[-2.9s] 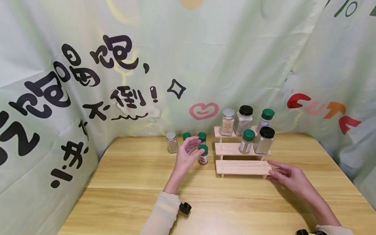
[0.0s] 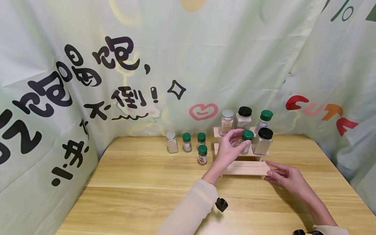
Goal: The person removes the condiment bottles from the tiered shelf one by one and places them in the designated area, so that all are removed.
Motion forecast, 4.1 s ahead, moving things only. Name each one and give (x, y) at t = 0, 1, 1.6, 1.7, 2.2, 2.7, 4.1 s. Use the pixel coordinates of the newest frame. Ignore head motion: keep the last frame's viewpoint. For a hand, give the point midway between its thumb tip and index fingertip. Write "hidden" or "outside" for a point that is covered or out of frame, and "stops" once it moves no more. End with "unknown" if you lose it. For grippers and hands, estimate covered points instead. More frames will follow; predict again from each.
small green-capped spice bottle with white label: (246, 142) (246, 143) (241, 148) (240, 149) (228, 149) (212, 148) (186, 149)
left hand: (251, 137) (253, 136) (248, 142) (247, 143) (234, 143) (216, 142) (187, 143)

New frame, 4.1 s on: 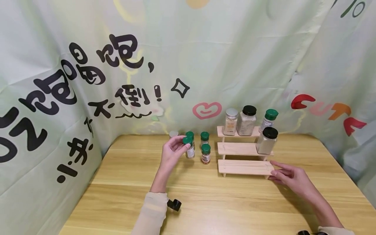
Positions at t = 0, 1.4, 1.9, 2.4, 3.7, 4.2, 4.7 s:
left hand: (191, 142) (192, 149) (191, 147) (189, 141) (240, 149) (259, 143) (268, 137)

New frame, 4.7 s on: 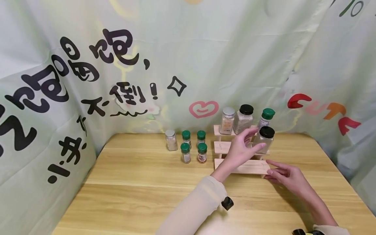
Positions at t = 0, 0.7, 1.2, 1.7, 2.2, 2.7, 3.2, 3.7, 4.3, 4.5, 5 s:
black-capped square jar of beige powder: (264, 140) (264, 140) (264, 142) (260, 145) (256, 149) (242, 151) (228, 154) (212, 155) (199, 152) (193, 150) (181, 144)
left hand: (265, 137) (273, 132) (273, 135) (269, 137) (264, 141) (249, 142) (235, 146) (217, 147) (203, 144) (196, 142) (183, 137)

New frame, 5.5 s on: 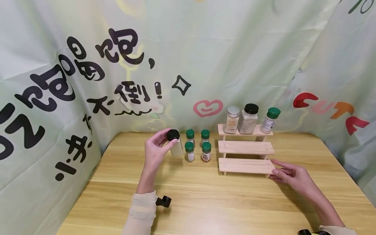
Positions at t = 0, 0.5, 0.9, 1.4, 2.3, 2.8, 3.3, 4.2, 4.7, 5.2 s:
black-capped square jar of beige powder: (175, 144) (172, 146) (173, 150) stops
left hand: (177, 135) (173, 139) (174, 143) (175, 145) (173, 136) (187, 136) (205, 131) (230, 114) (237, 112) (238, 111)

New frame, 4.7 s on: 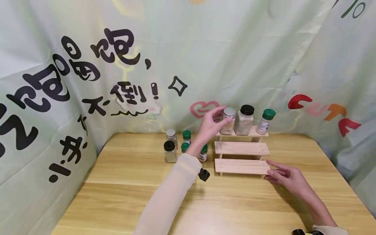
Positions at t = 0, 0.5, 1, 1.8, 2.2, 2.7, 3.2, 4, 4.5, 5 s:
silver-capped jar with orange label: (228, 121) (228, 122) (228, 124) (220, 143) (213, 150) (203, 162) (201, 167) (203, 169) stops
left hand: (233, 113) (234, 112) (233, 115) (223, 133) (216, 142) (208, 154) (206, 160) stops

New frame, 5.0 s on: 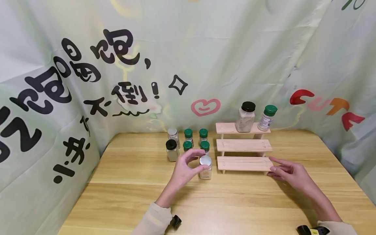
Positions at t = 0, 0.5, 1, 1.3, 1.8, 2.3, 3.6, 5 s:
large black-capped jar of pale granules: (246, 117) (246, 117) (246, 117) (246, 117) (246, 117) (246, 117) (246, 117) (233, 121)
left hand: (210, 160) (211, 156) (220, 152) (229, 146) (238, 127) (245, 115) (254, 105) (238, 108)

